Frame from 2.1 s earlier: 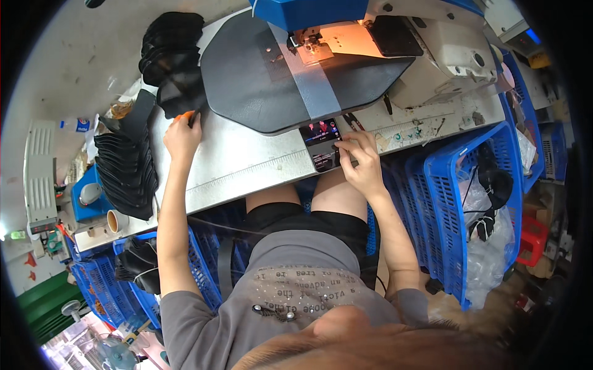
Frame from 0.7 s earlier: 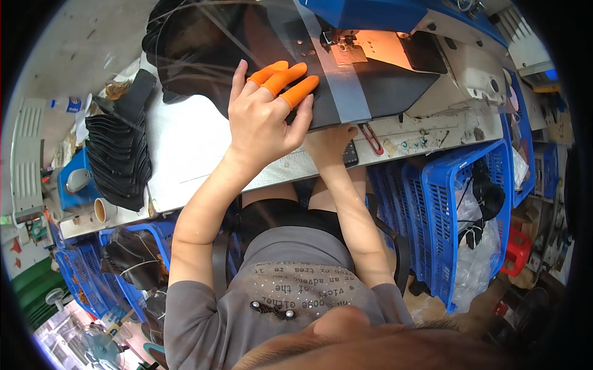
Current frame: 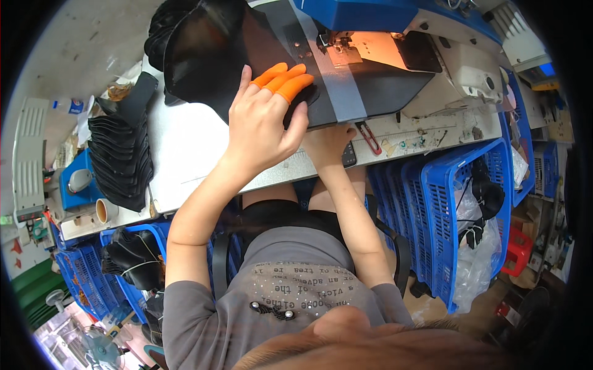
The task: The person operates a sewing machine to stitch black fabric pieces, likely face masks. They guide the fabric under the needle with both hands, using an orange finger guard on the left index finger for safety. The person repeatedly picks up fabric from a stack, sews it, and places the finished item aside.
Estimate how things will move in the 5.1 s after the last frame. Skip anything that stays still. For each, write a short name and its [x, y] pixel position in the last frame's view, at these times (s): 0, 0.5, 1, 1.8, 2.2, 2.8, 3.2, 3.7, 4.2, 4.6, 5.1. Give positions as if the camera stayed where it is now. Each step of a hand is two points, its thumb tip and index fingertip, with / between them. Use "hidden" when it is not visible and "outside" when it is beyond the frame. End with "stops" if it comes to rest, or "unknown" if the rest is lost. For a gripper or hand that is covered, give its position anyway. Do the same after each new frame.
black fabric piece: [227, 60] [245, 74] [247, 47] [259, 19] [256, 24] [242, 45] [248, 69] [250, 62] [255, 65] [250, 62] [241, 71]
left hand: [295, 103]/[305, 78] [292, 113]/[308, 99] [293, 78]/[315, 64] [291, 56]/[308, 46] [288, 60]/[302, 47] [296, 63]/[301, 49] [311, 62]/[303, 50] [300, 59]/[300, 43] [277, 85]/[294, 57] [283, 66]/[302, 43] [285, 64]/[292, 44]
right hand: [304, 118]/[322, 99] [331, 111]/[343, 100] [333, 70]/[339, 62] [349, 67]/[352, 65] [360, 82]/[360, 74] [357, 81]/[359, 76] [354, 83]/[356, 76] [344, 83]/[332, 75] [343, 82]/[333, 73] [347, 82]/[343, 76] [360, 88]/[358, 80]

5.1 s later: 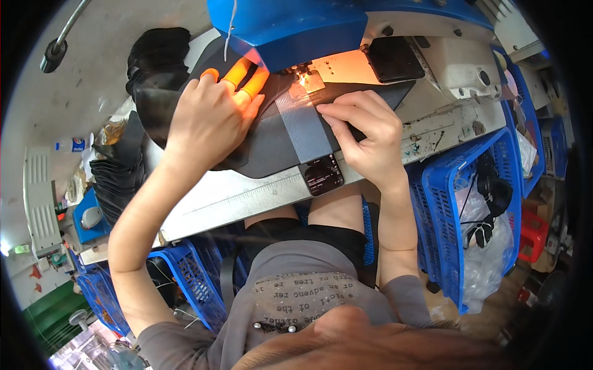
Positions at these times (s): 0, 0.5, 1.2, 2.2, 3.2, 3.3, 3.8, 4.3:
black fabric piece: [208, 116] [219, 132] [192, 163] [128, 170] [134, 167] [137, 168] [137, 189] [138, 184]
stack of black fabric pieces: [119, 176] [119, 176] [119, 176] [119, 176] [114, 220] [113, 223] [106, 240] [119, 219]
left hand: [251, 99]/[255, 75] [267, 100]/[250, 103] [238, 181]/[236, 136] [155, 163]/[126, 158] [149, 166]/[135, 157] [152, 173]/[138, 162] [152, 216]/[135, 207] [139, 233]/[131, 222]
right hand: [329, 115]/[324, 109] [329, 114]/[324, 108] [335, 109]/[330, 101] [346, 103]/[342, 96] [322, 121]/[313, 113] [245, 189]/[230, 186] [138, 198]/[136, 177] [133, 197]/[129, 171]

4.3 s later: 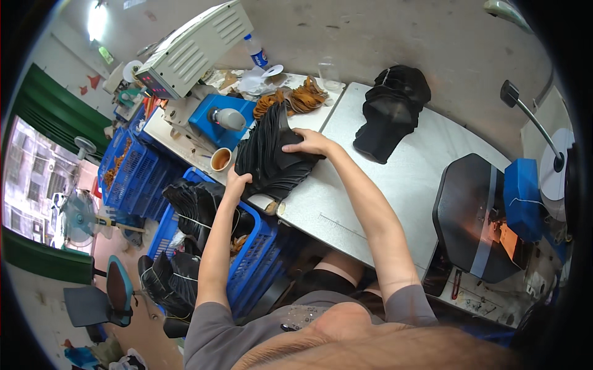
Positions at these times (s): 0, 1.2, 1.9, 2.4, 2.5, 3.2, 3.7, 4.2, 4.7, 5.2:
black fabric piece: [292, 148] [292, 138] [302, 137] stops
black fabric piece: [386, 125] [386, 125] [383, 124] [396, 114] [415, 116] [456, 178] [462, 172] [467, 170] [471, 164] [466, 169]
stack of black fabric pieces: [273, 157] [286, 145] [299, 140] stops
left hand: [250, 179]/[250, 163] [289, 151]/[282, 135] [366, 150]/[371, 149] [394, 136]/[387, 132] [417, 137]/[405, 135] [458, 231]/[472, 219] [462, 220]/[474, 210] [461, 218]/[475, 212] [464, 210]/[478, 204] [463, 209]/[474, 203]
right hand: [283, 153]/[292, 131] [301, 164]/[311, 143] [392, 277]/[394, 267] [419, 290]/[421, 280] [437, 283]/[439, 276] [478, 231]/[480, 231] [482, 224]/[481, 227] [485, 225]/[485, 225] [486, 241]/[488, 241] [482, 251]/[486, 248]

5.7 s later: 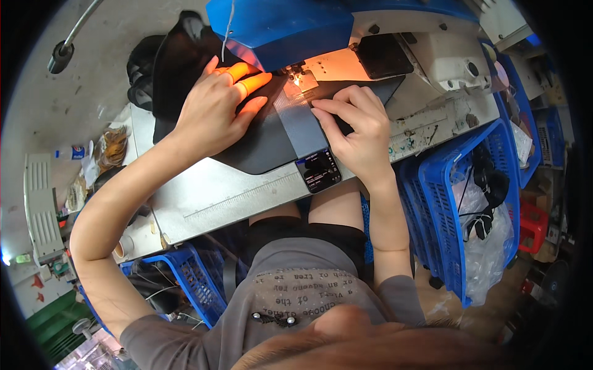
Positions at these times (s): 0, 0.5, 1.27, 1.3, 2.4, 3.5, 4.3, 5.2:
black fabric piece: [204, 88] [228, 111] [208, 98] [209, 100] [210, 143] [121, 191] stops
black fabric piece: [155, 101] [155, 101] [155, 101] [155, 101] [155, 101] [167, 98] [226, 93] [213, 68]
left hand: [257, 101]/[264, 76] [254, 121]/[263, 95] [243, 104]/[263, 74] [243, 104]/[263, 74] [278, 156]/[261, 111] [170, 140]/[166, 125] [281, 138]/[276, 113] [261, 100]/[268, 77]
right hand: [318, 112]/[319, 106] [315, 111]/[317, 107] [316, 112]/[318, 108] [316, 112]/[318, 108] [320, 109]/[321, 104] [327, 103]/[328, 99] [295, 118]/[304, 112] [299, 81]/[302, 83]

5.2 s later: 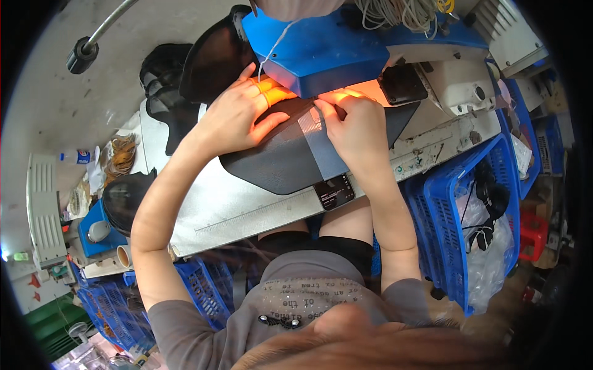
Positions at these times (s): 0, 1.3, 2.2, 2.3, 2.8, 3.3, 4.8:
black fabric piece: [232, 83] [253, 128] [237, 130] [241, 134] [237, 140] [225, 177] [130, 196]
black fabric piece: [172, 116] [172, 116] [172, 116] [172, 116] [172, 116] [172, 116] [224, 118]
left hand: [282, 119]/[289, 97] [276, 136]/[287, 108] [283, 115]/[276, 89] [289, 116]/[279, 90] [280, 123]/[265, 97] [264, 192]/[264, 155] [285, 152]/[276, 141]
right hand: [321, 103]/[323, 104] [338, 128]/[337, 125] [339, 129]/[338, 126] [339, 129]/[338, 125] [341, 128]/[340, 123] [344, 125]/[344, 122] [312, 143]/[316, 140]

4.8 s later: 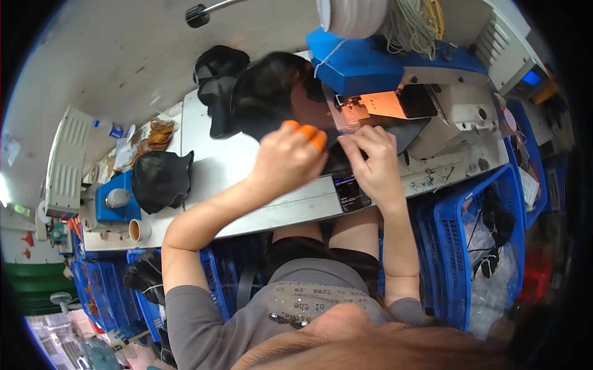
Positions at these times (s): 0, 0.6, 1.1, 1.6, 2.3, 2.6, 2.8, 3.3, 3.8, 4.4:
black fabric piece: [280, 104] [284, 100] [287, 86] [287, 79] [287, 108] [300, 120] [300, 121] [287, 107] [294, 131] [259, 151]
left hand: [319, 146]/[314, 135] [329, 141]/[338, 122] [323, 125]/[331, 108] [321, 118]/[325, 103] [322, 121]/[326, 104] [312, 133]/[323, 115] [305, 135]/[324, 118] [309, 118]/[323, 99] [323, 121]/[320, 101] [278, 179]/[283, 134]
right hand: [342, 141]/[346, 141] [351, 128]/[355, 125] [348, 115]/[351, 112] [367, 127]/[369, 123] stops

